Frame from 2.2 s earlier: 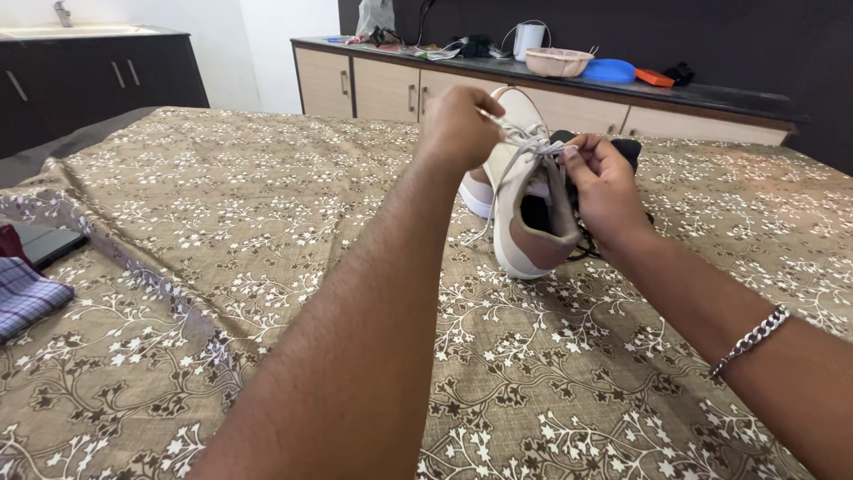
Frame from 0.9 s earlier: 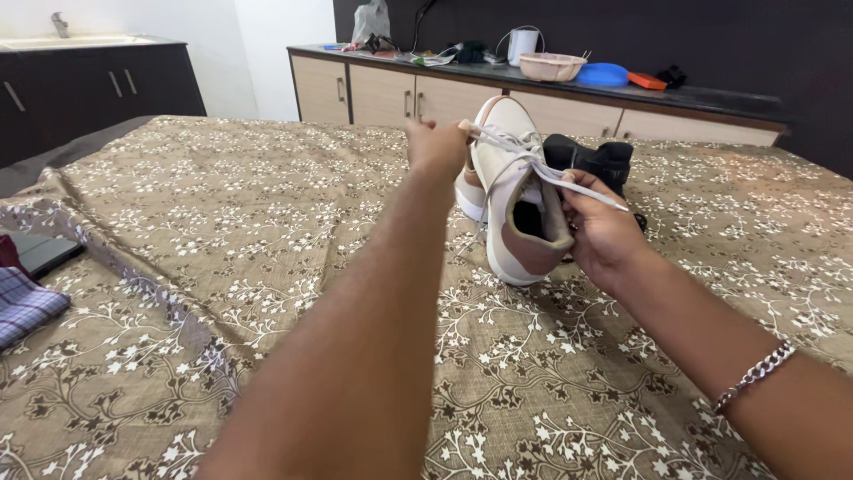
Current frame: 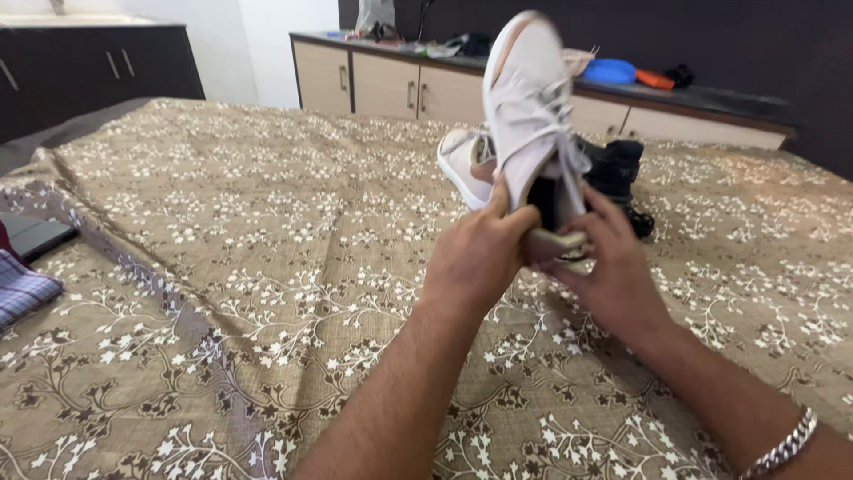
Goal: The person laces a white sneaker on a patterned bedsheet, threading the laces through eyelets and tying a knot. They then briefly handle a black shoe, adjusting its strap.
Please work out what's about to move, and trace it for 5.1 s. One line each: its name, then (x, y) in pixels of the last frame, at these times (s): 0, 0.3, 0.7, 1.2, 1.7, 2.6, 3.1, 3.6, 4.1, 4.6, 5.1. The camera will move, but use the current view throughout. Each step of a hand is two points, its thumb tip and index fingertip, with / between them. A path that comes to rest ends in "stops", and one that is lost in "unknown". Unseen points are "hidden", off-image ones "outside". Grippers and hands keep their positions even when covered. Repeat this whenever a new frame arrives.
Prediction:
white sneaker with tan heel: (533, 133) (561, 110) (542, 87) (517, 95) (470, 145) (440, 134) (447, 138) (480, 170) stops
white sneaker with tan heel: (467, 163) (467, 163) (423, 154) (415, 119) (406, 144) (404, 167) stops
black shoe: (589, 163) (589, 163) (589, 163) (589, 163) (589, 163) (520, 166) (522, 170) (509, 122) (487, 89) (465, 80) (445, 83)
black shoe: (617, 171) (617, 171) (617, 171) (617, 171) (617, 171) (617, 171) (617, 171) (617, 171) (617, 171) (581, 170) (551, 152)
left hand: (533, 240)/(531, 219) (511, 189)/(488, 139) (465, 197)/(444, 147) (434, 181)/(432, 150) (432, 186)/(428, 152) (501, 207)/(499, 163) (500, 173)/(504, 167) (515, 185)/(519, 120) (514, 168)/(520, 101) (519, 148)/(487, 90) (503, 155)/(468, 97)
right hand: (541, 267)/(561, 231) (555, 204)/(590, 170) (546, 172)/(585, 138) (530, 172)/(559, 135) (506, 193)/(513, 154) (537, 198)/(582, 149) (536, 200)/(574, 148) (540, 164)/(581, 117) (524, 157)/(552, 116) (578, 186)/(632, 132) (559, 172)/(603, 135)

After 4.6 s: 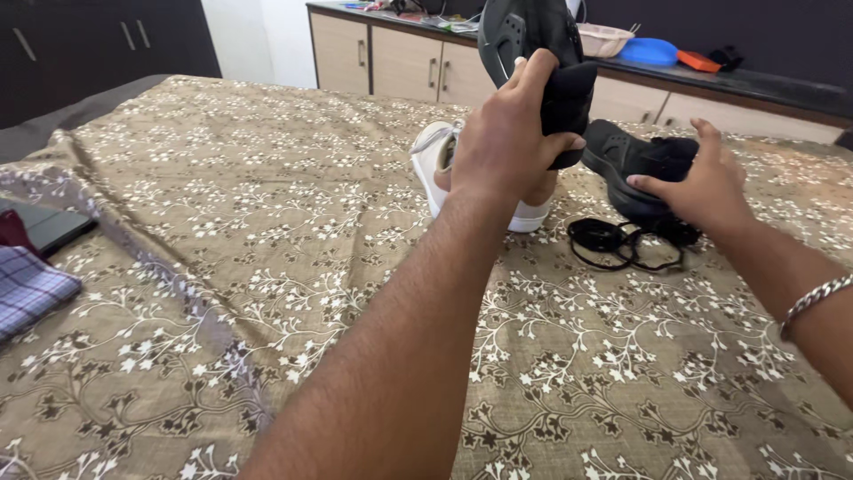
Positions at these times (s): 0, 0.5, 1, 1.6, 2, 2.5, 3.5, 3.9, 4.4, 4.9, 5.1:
black shoe: (540, 67) (512, 71) (510, 89) (705, 292) (655, 326) (601, 258) (582, 237) (591, 243) stops
black shoe: (640, 167) (613, 147) (582, 196) (613, 178) stops
black shoelace: (656, 244) (656, 244) (656, 244) (689, 249) (708, 253) (719, 280) (730, 279) (678, 294) (645, 341) (668, 368) (674, 351)
left hand: (580, 143)/(547, 75) (561, 151)/(527, 84) (558, 180)/(529, 106) (495, 225)/(517, 202) (477, 225)/(492, 188) (468, 241)/(478, 186) (520, 272)/(472, 188) (525, 268)/(477, 181) (588, 301)/(572, 231) (602, 310)/(594, 287) (583, 263)/(571, 251)
right hand: (631, 183)/(698, 123) (611, 167)/(664, 125) (595, 167)/(623, 144) (667, 246)/(669, 230) (687, 243)/(704, 239) (692, 245)/(693, 235) (711, 207)/(688, 226) (663, 228)/(641, 243) (621, 268)/(604, 263) (604, 291)/(603, 272) (608, 288)/(604, 283)

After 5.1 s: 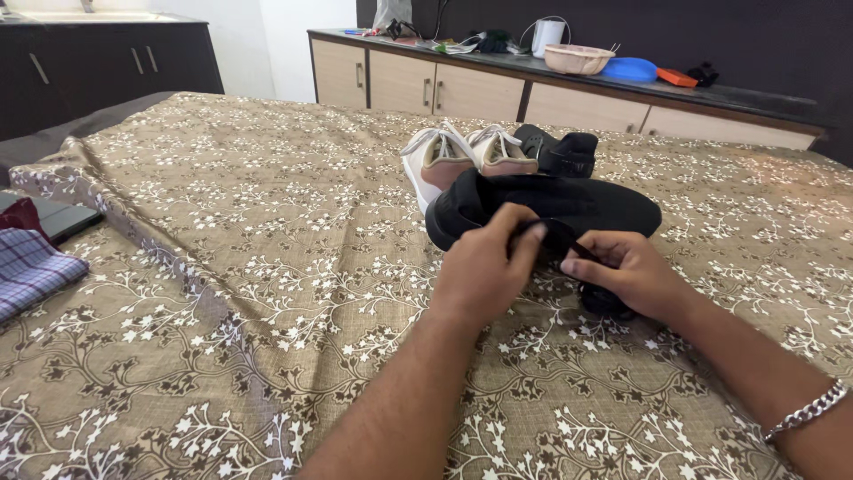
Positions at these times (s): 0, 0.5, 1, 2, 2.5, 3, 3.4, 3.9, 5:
white sneaker with tan heel: (436, 160) (436, 160) (436, 160) (436, 160) (436, 160) (436, 160) (436, 160) (436, 160) (445, 128)
black shoe: (544, 211) (544, 211) (544, 211) (544, 211) (544, 211) (544, 211) (550, 217) (534, 196) (541, 186)
black shoelace: (586, 273) (638, 258) (657, 280) (686, 289) (670, 291) (657, 304) (671, 301) (653, 300) (637, 271)
left hand: (538, 231)/(530, 224) (540, 250)/(520, 247) (479, 186)/(477, 212) (564, 258)/(561, 279) (543, 227)/(545, 224) (587, 217)/(585, 200) (502, 256)/(465, 143) (456, 236)/(449, 157) (444, 169)/(450, 138)
right hand: (572, 265)/(570, 261) (707, 176)/(702, 222) (781, 179)/(740, 171) (561, 265)/(542, 236) (667, 226)/(648, 241) (601, 223)/(584, 214) (674, 195)/(683, 207) (604, 216)/(639, 201) (544, 228)/(568, 173)

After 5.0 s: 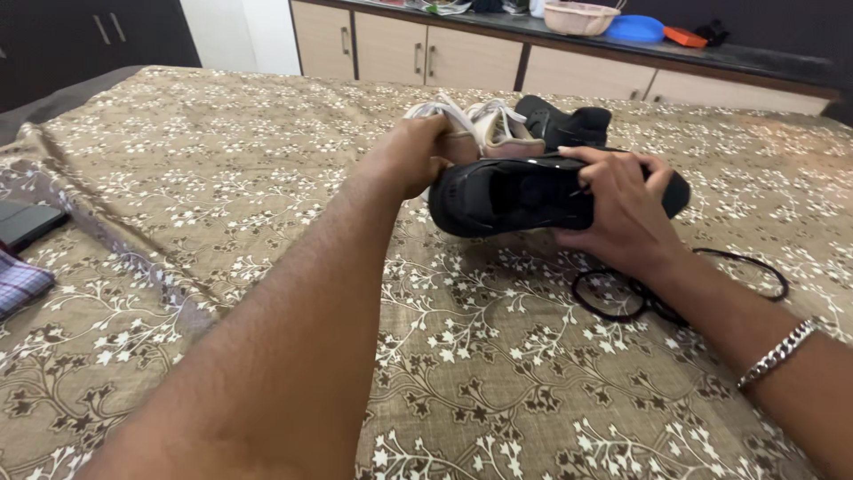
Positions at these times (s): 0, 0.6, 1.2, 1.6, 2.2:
white sneaker with tan heel: (507, 132) (508, 126) (497, 115) (471, 101) (471, 101)
white sneaker with tan heel: (443, 129) (424, 97) stops
black shoelace: (660, 291) (650, 256) (654, 260) (648, 258) (643, 262)
left hand: (439, 169)/(446, 134) (505, 155)/(511, 109) (500, 166)/(504, 139) (569, 149)/(577, 88) (553, 148)/(565, 106)
right hand: (552, 237)/(582, 178) (538, 240)/(576, 182) stops

